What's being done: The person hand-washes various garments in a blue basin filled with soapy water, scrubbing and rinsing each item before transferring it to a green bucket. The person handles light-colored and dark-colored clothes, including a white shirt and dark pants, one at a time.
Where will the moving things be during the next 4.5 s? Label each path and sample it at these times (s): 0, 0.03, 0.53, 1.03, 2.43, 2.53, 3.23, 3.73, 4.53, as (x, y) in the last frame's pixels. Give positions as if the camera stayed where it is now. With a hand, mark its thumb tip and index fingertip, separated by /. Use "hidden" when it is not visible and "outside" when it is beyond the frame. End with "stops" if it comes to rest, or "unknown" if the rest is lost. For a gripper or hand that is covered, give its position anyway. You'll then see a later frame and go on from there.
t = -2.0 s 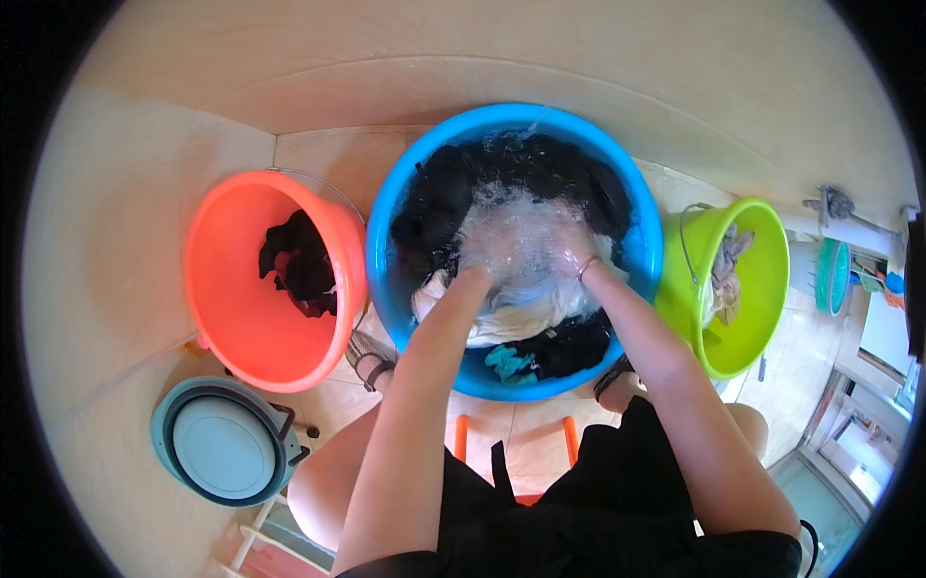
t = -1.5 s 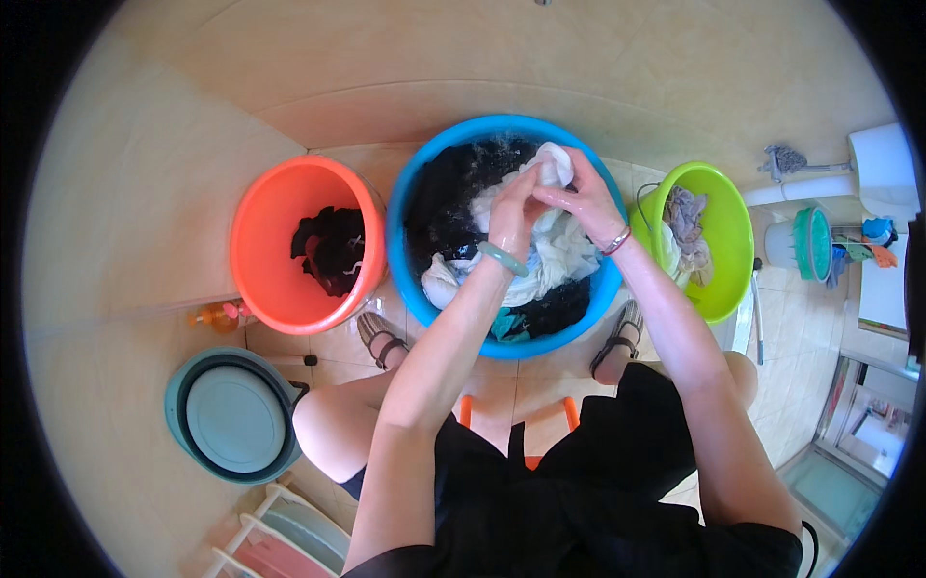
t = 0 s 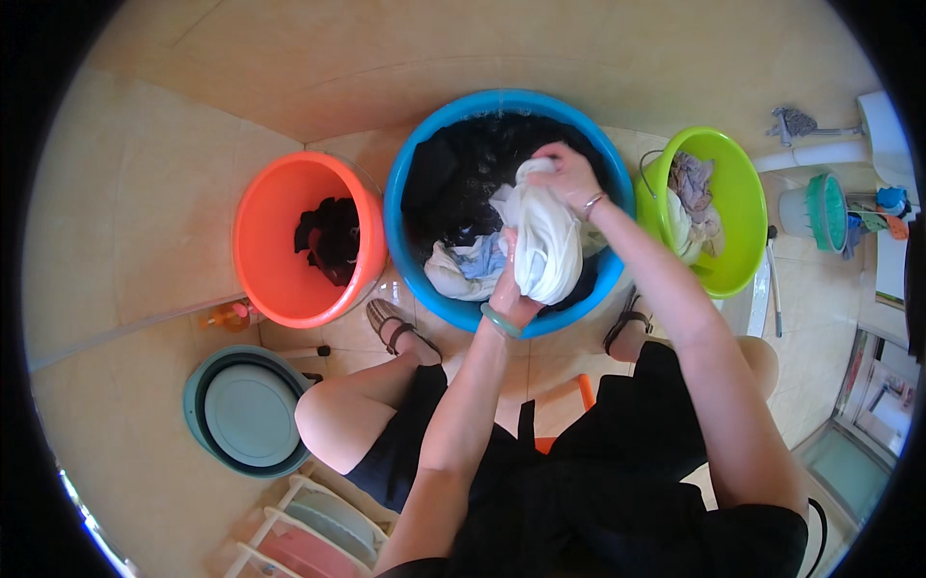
white shirt: (544, 238) (544, 244) (531, 225) (538, 257) (536, 225) (543, 235) (600, 230) (565, 217) (624, 244)
left hand: (512, 231)/(552, 228) (517, 233)/(554, 233) (511, 232)/(545, 206) (509, 253)/(563, 231) (564, 246)/(546, 217) (541, 217)/(539, 205) (535, 168)/(574, 187) (518, 158)/(564, 171) (539, 171)/(595, 197)
right hand: (527, 177)/(531, 158) (522, 188)/(525, 170) (586, 218)/(558, 219) (562, 194)/(523, 187) (508, 202)/(530, 173) (511, 189)/(522, 164) (585, 111)/(567, 116) (583, 141)/(559, 142) (597, 132)/(547, 112)

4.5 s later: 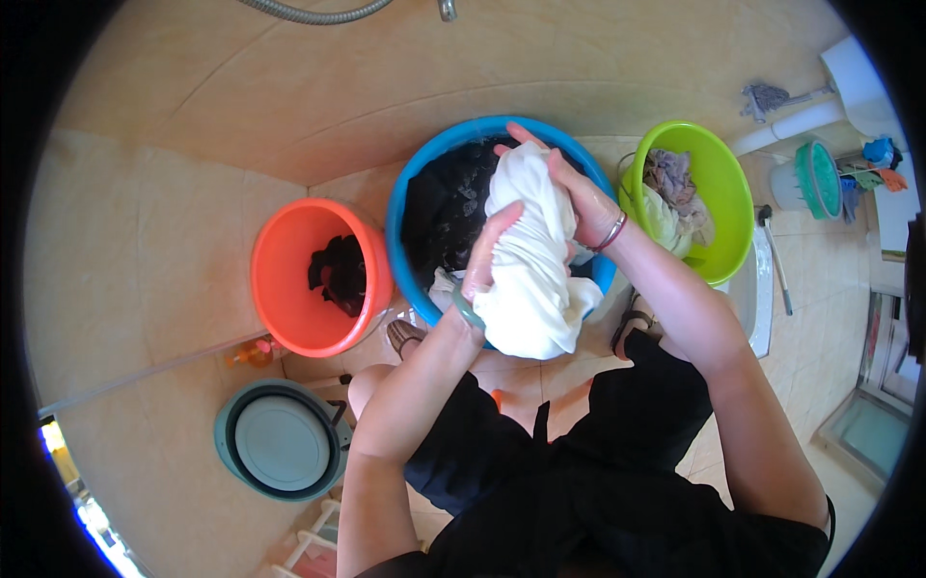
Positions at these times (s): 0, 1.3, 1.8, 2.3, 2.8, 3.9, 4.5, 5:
white shirt: (531, 257) (536, 277) (539, 255) (609, 218) (696, 219) (678, 216) stops
white and light blue garment: (446, 288) (446, 288) (446, 288) (446, 288) (446, 288) (483, 211) (504, 211) (501, 220)
left hand: (506, 196)/(563, 210) (563, 251)/(552, 236) (533, 218)/(546, 214) (607, 169)/(608, 167) (705, 225)/(679, 175) (459, 191)/(459, 177) (459, 226)/(446, 222) (496, 231)/(493, 212)
right hand: (552, 153)/(511, 139) (495, 199)/(500, 212) (516, 163)/(503, 189) (648, 225)/(638, 215) (718, 221)/(721, 220) (524, 281)/(519, 228) (538, 199)/(529, 161) (507, 226)/(507, 203)

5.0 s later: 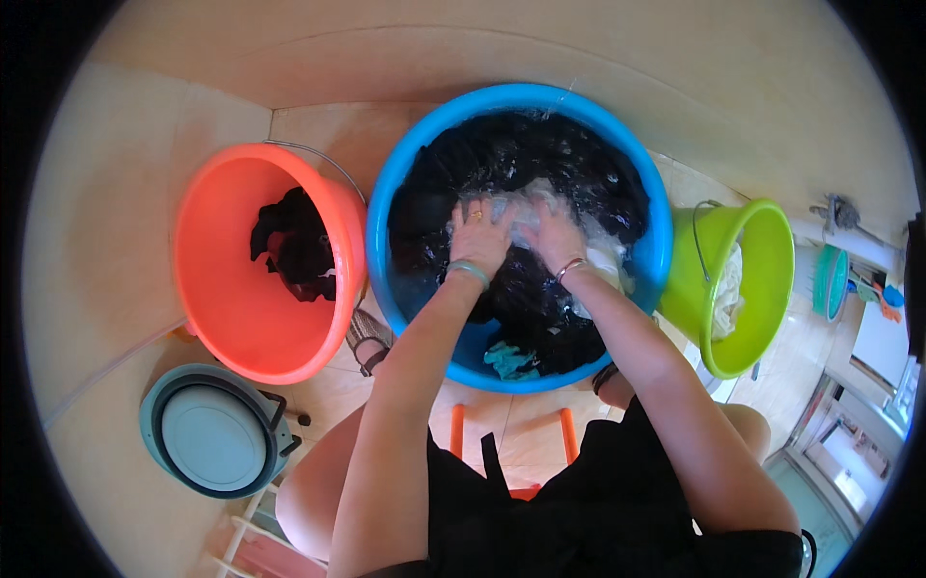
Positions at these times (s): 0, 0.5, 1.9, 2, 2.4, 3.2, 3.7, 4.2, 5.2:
white and light blue garment: (521, 217) (540, 209) (557, 281) (560, 279) (542, 293) (519, 230) (523, 245) (527, 273) (524, 240)
left hand: (510, 230)/(513, 204) (520, 215)/(521, 198) (532, 311)/(490, 264) (552, 330)/(523, 264) (570, 354)/(558, 304) (509, 223)/(506, 201) (495, 207)/(523, 202) (503, 209)/(547, 218) (518, 219)/(515, 203)
right hand: (526, 226)/(533, 196) (544, 210)/(550, 206) (601, 258)/(605, 246) (589, 295)/(585, 279) (564, 284)/(578, 243) (522, 214)/(530, 196) (529, 281)/(518, 267) (477, 351)/(482, 336) (538, 227)/(537, 196)

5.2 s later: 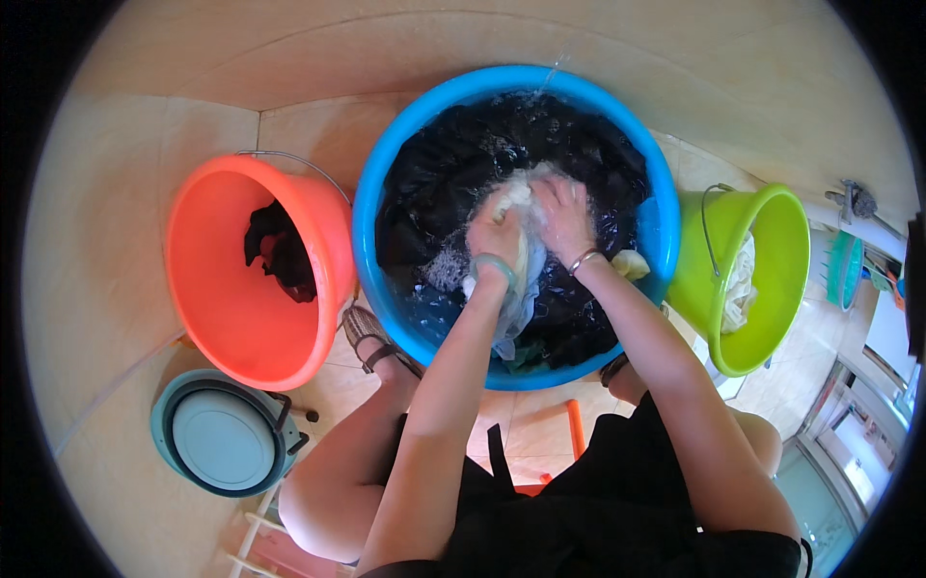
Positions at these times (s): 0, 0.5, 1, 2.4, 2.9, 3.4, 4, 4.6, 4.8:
white and light blue garment: (521, 231) (528, 240) (542, 296) (512, 234) (516, 226) (571, 254) (580, 233) (573, 308) (562, 361)
left hand: (514, 210)/(510, 192) (515, 187)/(537, 187) (498, 209)/(547, 185) (501, 236)/(496, 204) (507, 215)/(503, 190) (575, 224)/(588, 157) (460, 207)/(453, 192) (502, 229)/(550, 211) (528, 250)/(566, 243)
right hand: (536, 217)/(533, 184) (530, 254)/(526, 235) (484, 364)/(491, 357) (510, 243)/(512, 202) (521, 228)/(516, 197) (583, 234)/(591, 166) (635, 232)/(653, 167) (612, 405)/(638, 399) (602, 482)/(623, 488)

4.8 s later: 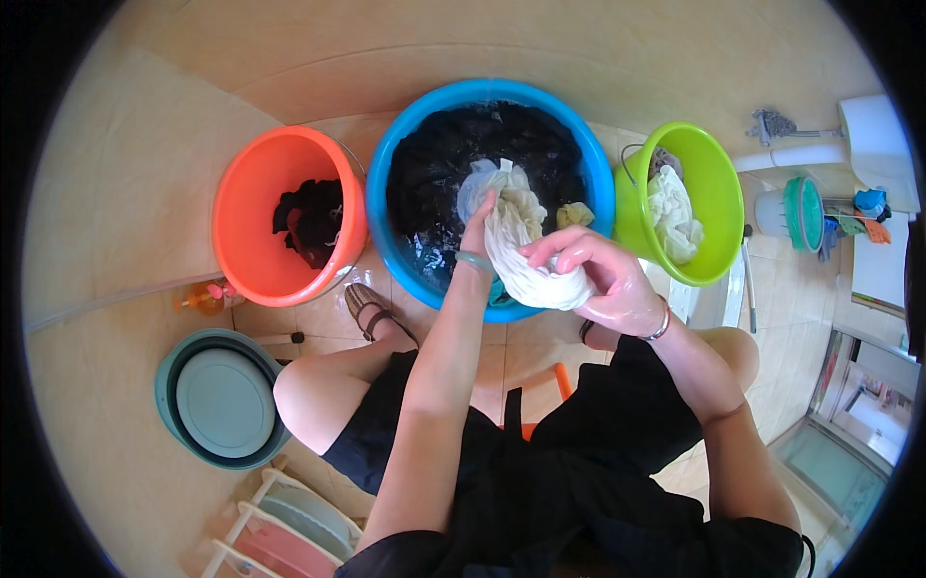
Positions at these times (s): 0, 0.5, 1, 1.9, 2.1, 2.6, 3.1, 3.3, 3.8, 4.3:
white and light blue garment: (518, 238) (544, 184) (545, 223) (530, 225) (521, 212) (547, 199) (540, 166) (534, 154) (519, 169) (557, 207)
left hand: (492, 190)/(520, 187) (502, 210)/(520, 195) (517, 217)/(532, 204) (506, 208)/(549, 205) (490, 198)/(533, 197) (559, 230)/(523, 157) (470, 149)/(480, 141) (442, 129)/(506, 132) (519, 159)/(491, 131) (571, 258)/(599, 236)
right hand: (558, 294)/(568, 272) (617, 126)/(597, 110) (572, 157)/(532, 154) (582, 143)/(540, 140) (593, 136)/(541, 125) (576, 127)/(546, 132) (603, 120)/(586, 113) (604, 118)/(582, 111) (562, 130)/(548, 130) (526, 141)/(513, 156)

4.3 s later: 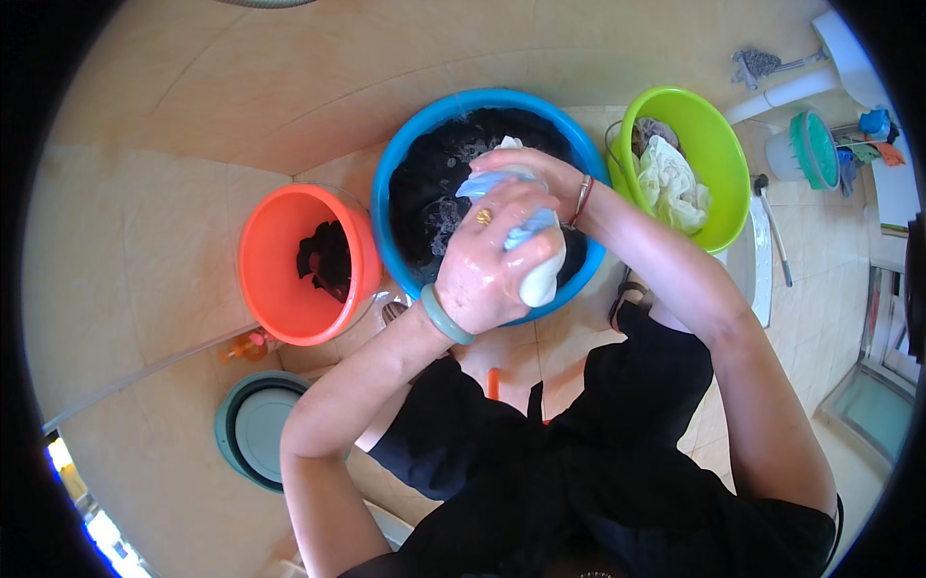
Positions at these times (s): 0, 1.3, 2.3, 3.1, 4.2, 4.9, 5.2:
white and light blue garment: (521, 217) (518, 222) (678, 160) (667, 174) stops
black garment with teal patch: hidden hidden hidden (523, 278) (482, 188) (490, 219) (510, 223)
left hand: (543, 264)/(558, 241) (529, 275)/(546, 266) (661, 133)/(641, 126) (500, 259)/(496, 256) (394, 128)/(413, 134) (489, 215)/(469, 185) (501, 218)/(497, 208)
right hand: (483, 158)/(475, 175) (491, 171)/(495, 179) (705, 151)/(707, 141) (553, 258)/(553, 259) (544, 186)/(543, 176) (500, 205)/(487, 174) (506, 200)/(507, 193)

